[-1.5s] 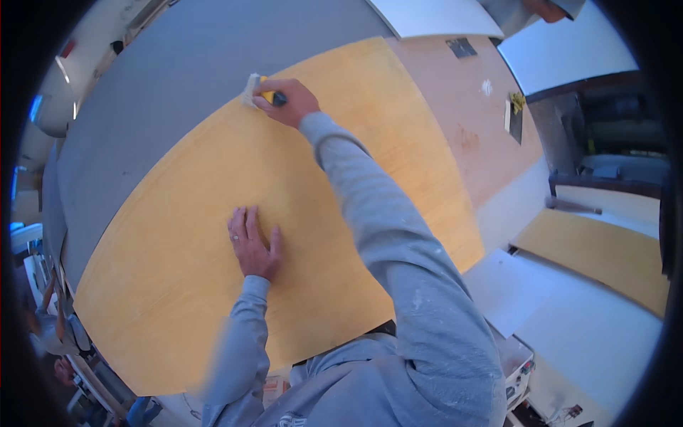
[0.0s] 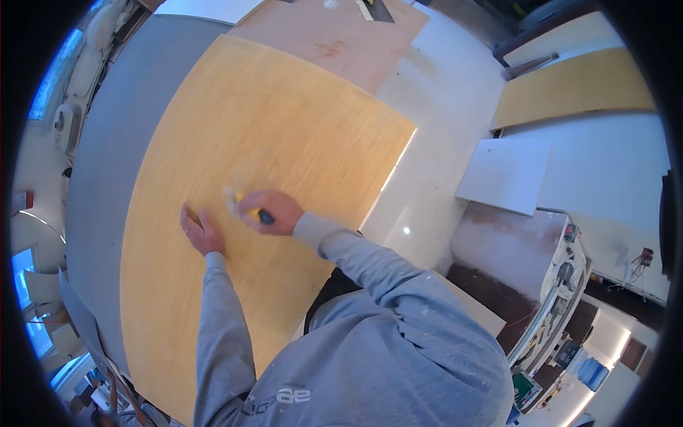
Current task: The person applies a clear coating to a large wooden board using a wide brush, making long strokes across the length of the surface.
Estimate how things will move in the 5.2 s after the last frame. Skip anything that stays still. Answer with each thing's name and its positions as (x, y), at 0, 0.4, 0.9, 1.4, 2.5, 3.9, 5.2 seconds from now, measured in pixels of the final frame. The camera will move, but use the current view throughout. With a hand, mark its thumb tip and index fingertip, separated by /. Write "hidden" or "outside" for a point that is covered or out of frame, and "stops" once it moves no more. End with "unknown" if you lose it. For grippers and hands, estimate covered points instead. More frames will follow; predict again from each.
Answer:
wide paintbrush with yellow and black handle: (249, 210) (376, 128) (385, 141) (356, 177) (478, 117) (504, 106) (435, 117)
left hand: (206, 208)/(188, 203) (222, 230)/(202, 220) (222, 235)/(203, 225) (222, 235)/(202, 225) (275, 316)/(255, 305) (250, 287)/(232, 295) (338, 359)/(333, 359)
right hand: (257, 207)/(255, 199) (363, 141)/(359, 127) (380, 143)/(375, 139) (360, 175)/(357, 163) (468, 110)/(469, 104) (494, 99)/(495, 90) (422, 114)/(421, 111)

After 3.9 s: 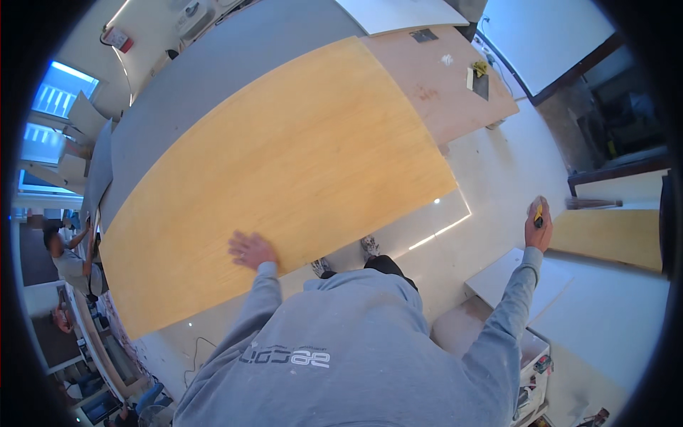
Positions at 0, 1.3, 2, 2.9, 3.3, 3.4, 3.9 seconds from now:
wide paintbrush with yellow and black handle: (539, 211) (478, 193) (415, 121) (265, 258) (454, 134) (472, 134) (445, 101)
left hand: (256, 232)/(238, 228) (278, 343)/(274, 341) (323, 235)/(304, 219) (376, 303)/(366, 301) (423, 324)/(417, 323) (436, 322)/(430, 322) (464, 303)/(458, 305)
right hand: (533, 201)/(538, 194) (468, 184)/(470, 182) (404, 106)/(415, 118) (266, 263)/(264, 263) (443, 126)/(441, 130) (463, 125)/(462, 127) (457, 158)/(450, 159)

